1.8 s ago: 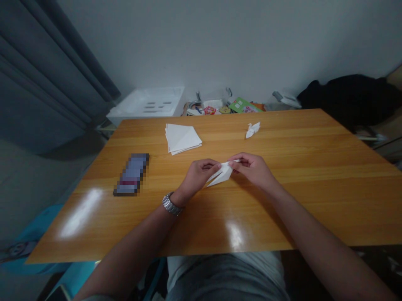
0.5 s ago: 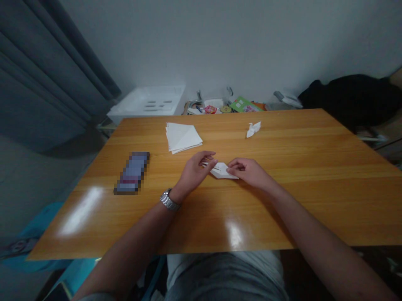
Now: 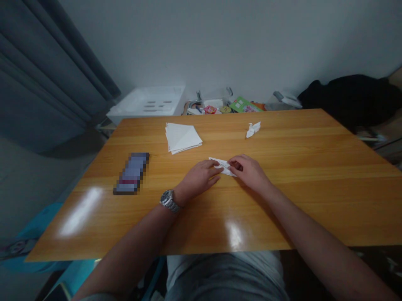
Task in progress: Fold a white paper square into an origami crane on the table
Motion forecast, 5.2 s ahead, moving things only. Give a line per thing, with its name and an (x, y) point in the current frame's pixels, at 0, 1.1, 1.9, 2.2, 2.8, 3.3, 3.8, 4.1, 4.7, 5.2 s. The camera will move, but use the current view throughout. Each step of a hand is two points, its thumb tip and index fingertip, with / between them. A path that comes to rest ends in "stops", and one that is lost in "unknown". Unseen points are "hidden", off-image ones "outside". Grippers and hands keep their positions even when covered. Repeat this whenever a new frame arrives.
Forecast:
left hand: (219, 177)/(225, 171) (222, 175)/(223, 171) (221, 174)/(223, 172) (222, 173)/(221, 172) (220, 169)/(220, 170) (221, 170)/(221, 171) (220, 167)/(221, 168) (221, 176)/(222, 173) (215, 178)/(218, 173) (216, 177)/(217, 167)
right hand: (230, 167)/(228, 166) (227, 173)/(223, 174) (227, 171)/(225, 172) (227, 170)/(225, 172) (225, 168)/(225, 171) (226, 169)/(226, 172) (225, 168)/(224, 170) (227, 173)/(222, 174) (234, 178)/(223, 172) (231, 187)/(221, 178)

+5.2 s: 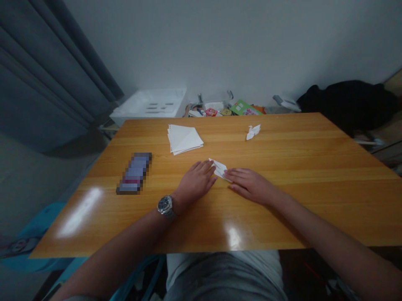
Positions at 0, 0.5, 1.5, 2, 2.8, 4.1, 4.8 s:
right hand: (231, 188)/(222, 179) (229, 177)/(219, 173) (226, 174)/(224, 175) (225, 173)/(224, 174) (227, 178)/(223, 177) (225, 173)/(223, 171) (223, 177)/(223, 176)

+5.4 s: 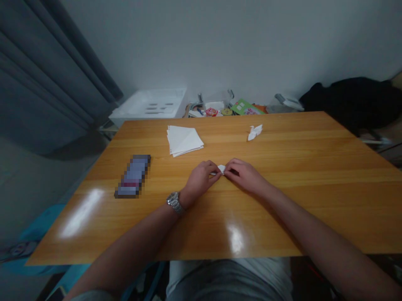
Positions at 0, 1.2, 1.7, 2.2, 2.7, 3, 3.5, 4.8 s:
left hand: (222, 174)/(220, 175) (218, 180)/(224, 173) (213, 182)/(221, 171) (213, 178)/(215, 166) (214, 176)/(216, 164) (217, 182)/(218, 169) (215, 177)/(216, 172) (217, 171)/(217, 171)
right hand: (225, 173)/(226, 175) (228, 169)/(225, 167) (229, 168)/(225, 168) (224, 181)/(220, 177) (222, 182)/(216, 178) (224, 182)/(217, 180) (225, 180)/(218, 178) (222, 171)/(221, 172)

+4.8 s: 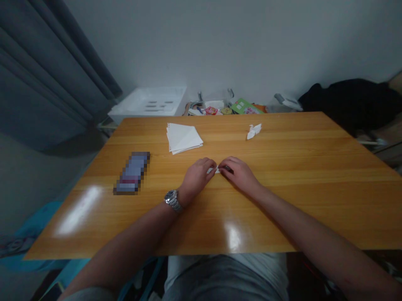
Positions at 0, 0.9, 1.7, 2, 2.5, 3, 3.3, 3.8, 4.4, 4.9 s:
left hand: (216, 169)/(215, 170) (208, 183)/(216, 175) (216, 174)/(217, 174) (215, 174)/(217, 174) (216, 172)/(217, 171) (217, 173)/(216, 175) (214, 172)/(212, 173) (212, 172)/(216, 169) (216, 171)/(217, 172) (218, 172)/(217, 172)
right hand: (221, 169)/(219, 170) (223, 169)/(219, 167) (223, 173)/(218, 174) (222, 173)/(219, 175) (221, 174)/(219, 172) (221, 173)/(221, 173) (225, 171)/(226, 173) (229, 166)/(225, 167) (223, 171)/(222, 167) (223, 171)/(222, 172)

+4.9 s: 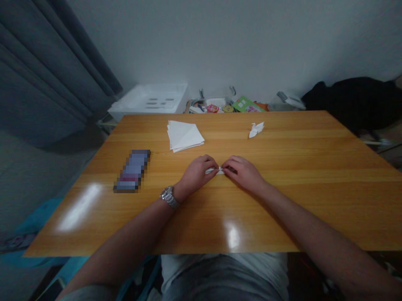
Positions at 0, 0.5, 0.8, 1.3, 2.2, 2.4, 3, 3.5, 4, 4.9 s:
left hand: (219, 171)/(218, 171) (217, 171)/(218, 170) (219, 177)/(219, 173) (218, 180)/(220, 168) (218, 178)/(223, 171) (218, 177)/(221, 168) (216, 177)/(221, 169) (220, 176)/(220, 170) (219, 172)/(217, 171) (219, 170)/(218, 166)
right hand: (224, 170)/(223, 171) (223, 170)/(222, 171) (224, 175)/(222, 175) (227, 177)/(221, 162) (227, 175)/(219, 168) (227, 174)/(219, 169) (227, 176)/(221, 175) (226, 171)/(223, 171) stops

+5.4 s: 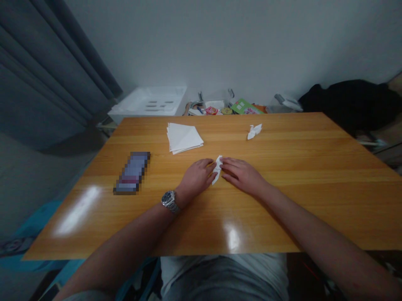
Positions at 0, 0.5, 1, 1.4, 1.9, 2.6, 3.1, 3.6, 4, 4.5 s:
right hand: (224, 176)/(219, 168) (224, 175)/(218, 165) (224, 175)/(218, 164) (223, 172)/(219, 159) (223, 171)/(219, 159) (223, 173)/(220, 169) (230, 165)/(227, 168) (229, 167)/(223, 164) (227, 174)/(219, 170) (224, 175)/(218, 174)

